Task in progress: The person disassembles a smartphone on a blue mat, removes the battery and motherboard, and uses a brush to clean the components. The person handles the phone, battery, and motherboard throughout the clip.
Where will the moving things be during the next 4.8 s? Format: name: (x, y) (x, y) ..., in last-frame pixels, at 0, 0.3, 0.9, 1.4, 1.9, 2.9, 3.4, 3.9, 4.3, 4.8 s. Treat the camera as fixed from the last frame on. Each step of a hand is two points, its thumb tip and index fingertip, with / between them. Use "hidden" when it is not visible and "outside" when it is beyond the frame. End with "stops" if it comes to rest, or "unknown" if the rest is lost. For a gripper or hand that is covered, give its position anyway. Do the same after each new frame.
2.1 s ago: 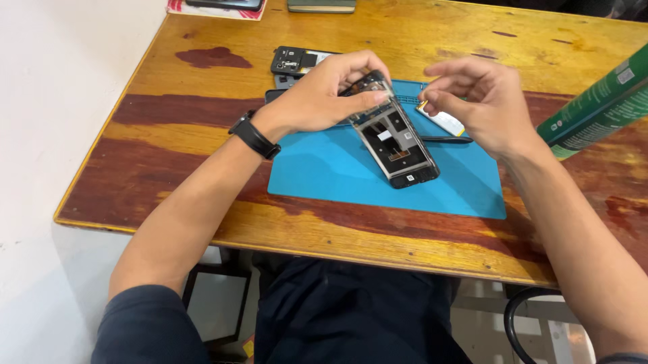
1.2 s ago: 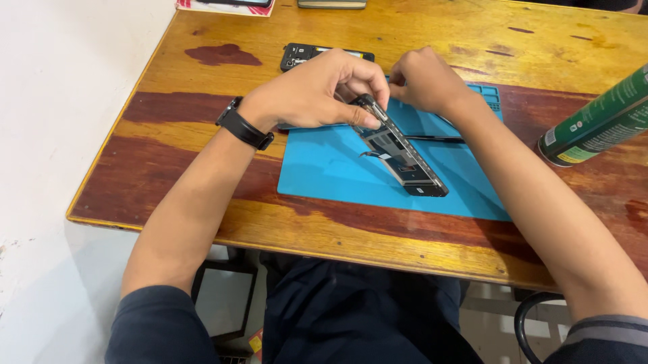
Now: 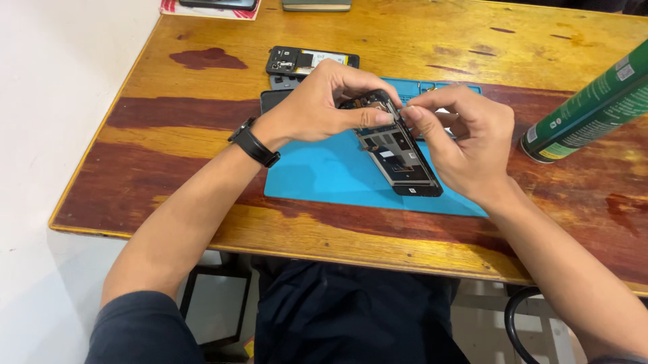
left hand: (386, 123)/(398, 107) (388, 124)/(400, 108) (388, 124)/(399, 107) (389, 127)/(398, 113) (390, 127)/(395, 117) (390, 127)/(397, 116) (390, 127)/(397, 116) (387, 134)/(398, 121) (388, 135)/(399, 119) (384, 127)/(395, 114)
right hand: (414, 107)/(413, 103) (412, 106)/(413, 102) (411, 103)/(416, 102) (411, 109)/(407, 101) (414, 109)/(414, 105) (413, 107)/(417, 106) (422, 89)/(416, 77) (413, 104)/(412, 99) (410, 104)/(411, 103) (425, 120)/(407, 113)

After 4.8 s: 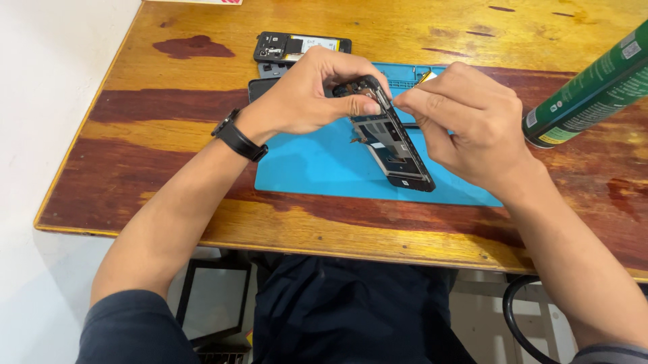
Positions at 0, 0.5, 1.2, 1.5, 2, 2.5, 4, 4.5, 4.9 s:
opened black smartphone frame with exposed motherboard: (386, 133) (388, 133) (392, 141) (396, 146) (393, 147) (391, 139) (378, 131) (389, 131) (383, 133)
left hand: (377, 112)/(388, 98) (382, 113)/(392, 99) (386, 125)/(396, 106) (389, 133)/(396, 121) (387, 132)/(398, 115) (384, 120)/(395, 101) (357, 108)/(357, 94) (372, 112)/(371, 99) (361, 109)/(362, 97)
right hand: (420, 104)/(401, 96) (427, 104)/(403, 96) (428, 90)/(405, 84) (413, 82)/(412, 84) (402, 98)/(409, 96) (410, 94)/(400, 87) (433, 124)/(410, 116) (421, 105)/(400, 96) (420, 131)/(399, 112)

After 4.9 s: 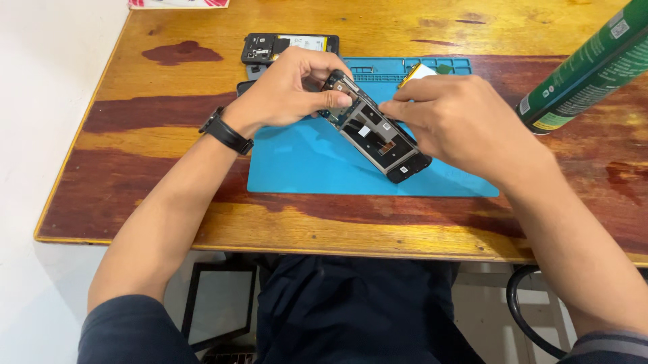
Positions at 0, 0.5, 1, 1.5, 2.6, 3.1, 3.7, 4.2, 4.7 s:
opened black smartphone frame with exposed motherboard: (374, 125) (372, 126) (374, 127) (368, 128) (358, 143) (361, 144) (358, 143) stops
left hand: (349, 102)/(350, 91) (352, 101)/(352, 92) (354, 104)/(355, 93) (345, 109)/(346, 97) (358, 147)/(363, 139) (360, 145)/(362, 139) (361, 142)/(361, 139) (361, 141)/(355, 143) (360, 137)/(350, 141)
right hand: (409, 121)/(387, 104) (451, 125)/(422, 121) (426, 115)/(404, 109) (430, 128)/(404, 122) (434, 133)/(410, 131) (432, 136)/(410, 132) (436, 138)/(414, 132) (401, 138)/(393, 129) (390, 133)/(380, 122)

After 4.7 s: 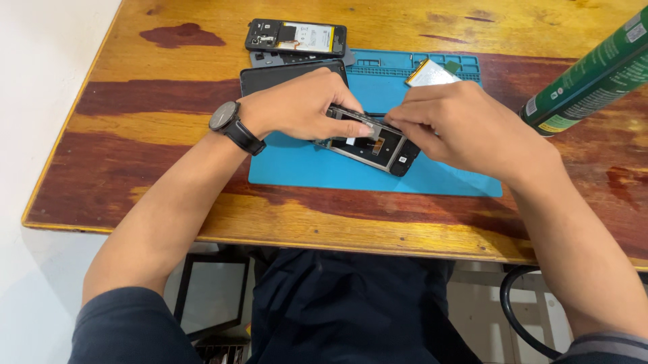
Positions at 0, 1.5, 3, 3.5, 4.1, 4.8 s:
opened black smartphone frame with exposed motherboard: (362, 136) (369, 122) (368, 105) (370, 102) stops
left hand: (368, 133)/(356, 136) (395, 116)/(389, 101) (394, 93)/(373, 78) (397, 89)/(378, 76) (396, 90)/(377, 79) (396, 95)/(374, 84)
right hand: (400, 129)/(390, 118) (428, 81)/(433, 86) (425, 67)/(421, 65) (423, 66)/(421, 60) (421, 76)/(421, 69) (426, 88)/(413, 74)

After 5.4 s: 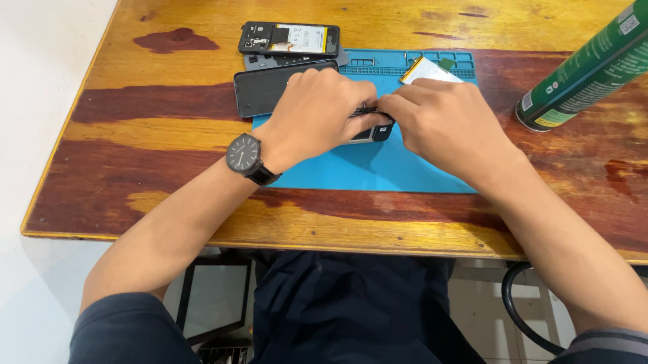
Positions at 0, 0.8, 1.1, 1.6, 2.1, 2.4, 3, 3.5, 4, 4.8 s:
opened black smartphone frame with exposed motherboard: (359, 127) (337, 119) (340, 117) (350, 116) (353, 119) (361, 123) (370, 124) (369, 122) (358, 129) (370, 122)
left hand: (383, 122)/(363, 108) (287, 127)/(288, 117) (294, 122)/(295, 109) (303, 120)/(303, 107) (307, 127)/(300, 112) (322, 132)/(322, 120) (337, 131)/(338, 121) (336, 128)/(329, 120) (332, 130)/(322, 117) (337, 132)/(334, 116)
right hand: (403, 113)/(390, 105) (411, 112)/(392, 100) (417, 117)/(389, 102) (421, 110)/(395, 95) (409, 111)/(382, 98) (400, 114)/(377, 103) (391, 119)/(370, 107) (380, 120)/(355, 111) (374, 132)/(347, 122) (369, 102)/(367, 93)

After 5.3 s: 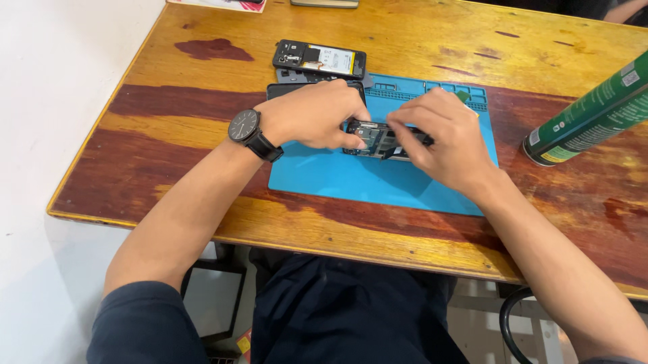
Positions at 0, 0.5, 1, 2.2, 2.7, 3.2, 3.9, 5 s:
right hand: (394, 125)/(394, 117) (381, 129)/(383, 121) (384, 130)/(385, 123) (381, 138)/(368, 130) (380, 139)/(365, 129) (418, 134)/(401, 127) (438, 126)/(424, 117) (476, 120)/(465, 114)

